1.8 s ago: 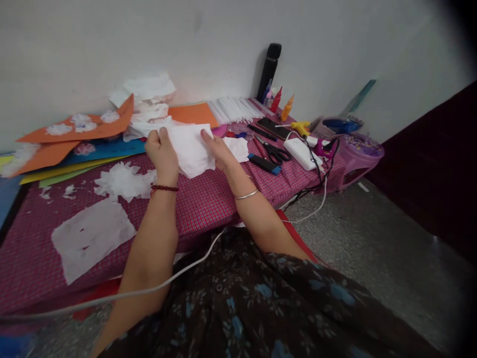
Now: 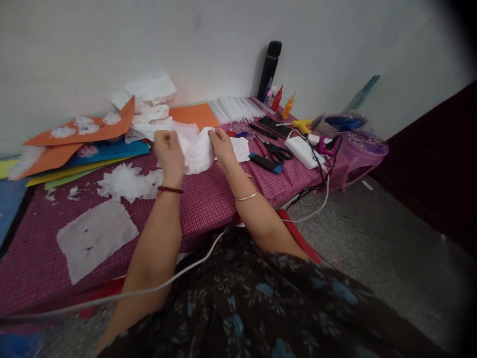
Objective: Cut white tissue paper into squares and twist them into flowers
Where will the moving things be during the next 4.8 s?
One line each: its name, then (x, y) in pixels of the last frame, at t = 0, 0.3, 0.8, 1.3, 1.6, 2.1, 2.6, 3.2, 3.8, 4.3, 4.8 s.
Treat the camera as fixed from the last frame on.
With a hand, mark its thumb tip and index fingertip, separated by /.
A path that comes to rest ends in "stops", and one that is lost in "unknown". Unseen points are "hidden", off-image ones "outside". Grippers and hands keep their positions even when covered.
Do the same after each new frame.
white tissue sheet: (195, 149) (193, 146) (197, 145) (193, 148) (200, 158) (198, 149) (197, 153) (186, 154) (186, 152) (191, 157) (187, 155)
left hand: (166, 132)/(168, 140) (157, 132)/(158, 140) (175, 127)/(179, 138) (167, 128)/(165, 140) (192, 134)/(190, 144) (176, 129)/(177, 142) (178, 132)/(171, 126) (155, 126)/(158, 133) (151, 129)/(154, 133) (169, 126)/(158, 123) (165, 129)/(169, 147)
right hand: (206, 129)/(208, 136) (213, 125)/(214, 132) (215, 124)/(214, 128) (208, 127)/(209, 117) (191, 141)/(191, 131) (199, 130)/(203, 137) (204, 128)/(209, 136) (198, 144)/(205, 148) (201, 134)/(207, 142) (193, 147)/(194, 146) (192, 148)/(202, 156)

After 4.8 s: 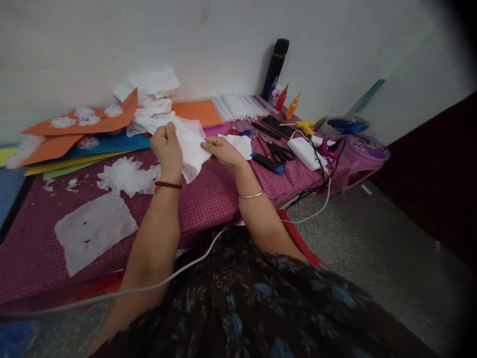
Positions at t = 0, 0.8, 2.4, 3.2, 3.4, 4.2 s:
white tissue sheet: (190, 151) (200, 156) (214, 186) (213, 234) (216, 236) (221, 234)
left hand: (169, 123)/(172, 142) (184, 126)/(183, 144) (199, 189)/(192, 174) (206, 203)/(206, 221) (212, 205)/(206, 222) (227, 200)/(212, 221)
right hand: (195, 144)/(205, 152) (202, 131)/(199, 135) (231, 184)/(233, 186) (223, 206)/(225, 213) (220, 211)/(224, 219) (220, 198)/(219, 212)

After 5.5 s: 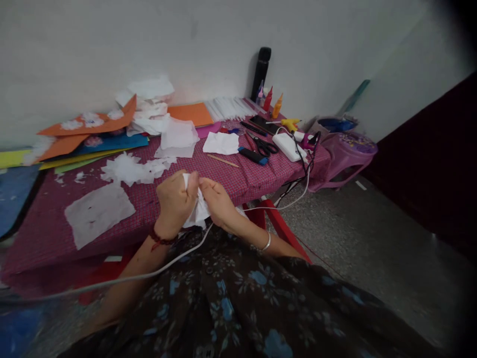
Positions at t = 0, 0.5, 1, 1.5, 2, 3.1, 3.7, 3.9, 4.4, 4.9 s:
white tissue sheet: (198, 206) (188, 196) (185, 193) (193, 186) (188, 187) (196, 199) (195, 180) (200, 185) (190, 185) (189, 186)
left hand: (195, 175)/(188, 195) (191, 175)/(184, 181) (187, 174)/(184, 178) (203, 190)/(204, 191) (201, 193)/(201, 196) (194, 189)/(190, 193) (167, 182)/(164, 186) (176, 183)/(172, 179) (194, 179)/(189, 168) unknown
right hand: (195, 177)/(197, 191) (200, 185)/(204, 188) (202, 183)/(207, 184) (205, 190)/(201, 192) (206, 198)/(199, 201) (202, 184)/(209, 190) (215, 180)/(224, 184) (213, 180)/(223, 183) (198, 191)/(202, 191) (210, 186)/(219, 188)

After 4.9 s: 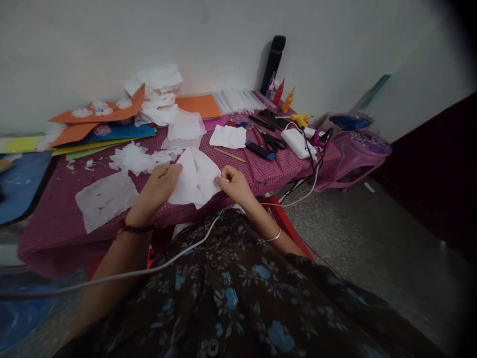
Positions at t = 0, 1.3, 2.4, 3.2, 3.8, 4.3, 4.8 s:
white tissue sheet: (195, 178) (203, 189) (207, 185) (205, 181) (195, 184) (168, 191) (179, 189)
right hand: (215, 179)/(225, 181) (212, 177)/(216, 178) (218, 169)/(224, 179) (221, 166)/(223, 170) (234, 161)/(240, 164) unknown

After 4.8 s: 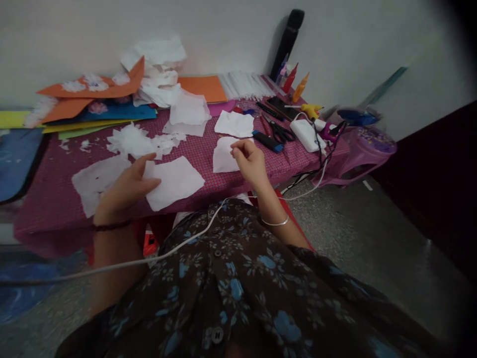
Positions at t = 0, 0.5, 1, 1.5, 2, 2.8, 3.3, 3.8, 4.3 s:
white tissue sheet: (183, 176) (200, 174) (199, 169) (198, 176) (210, 185) (210, 179) stops
white tissue square: (227, 155) (238, 152) stops
right hand: (234, 150)/(230, 149) (206, 174)/(199, 170) (210, 176)/(196, 165) (207, 185)/(188, 171) (211, 176)/(209, 174) (215, 173)/(215, 170) (212, 177)/(212, 174) (212, 175)/(214, 175) (212, 176)/(212, 178)

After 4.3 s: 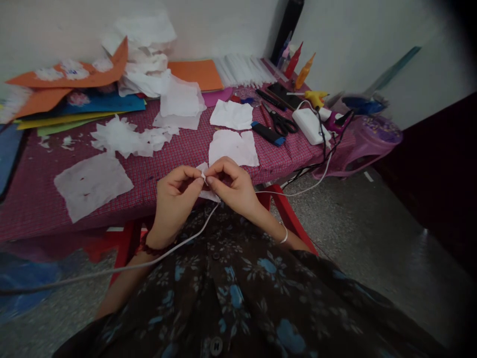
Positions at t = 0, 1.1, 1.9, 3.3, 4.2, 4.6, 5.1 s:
white tissue sheet: (204, 182) (189, 178) (214, 203) (208, 188) (209, 186) (212, 203) (211, 202)
left hand: (202, 179)/(203, 181) (141, 167)/(141, 160) (208, 182)/(212, 183) (201, 188)/(207, 184) (206, 190)/(211, 191) (216, 191)/(216, 194) (216, 187)/(214, 192)
right hand: (206, 178)/(206, 179) (216, 176)/(215, 184) (211, 185)/(220, 187) (219, 180)/(214, 181) (211, 182)/(218, 185) (215, 179)/(218, 185) (213, 185)/(216, 184)

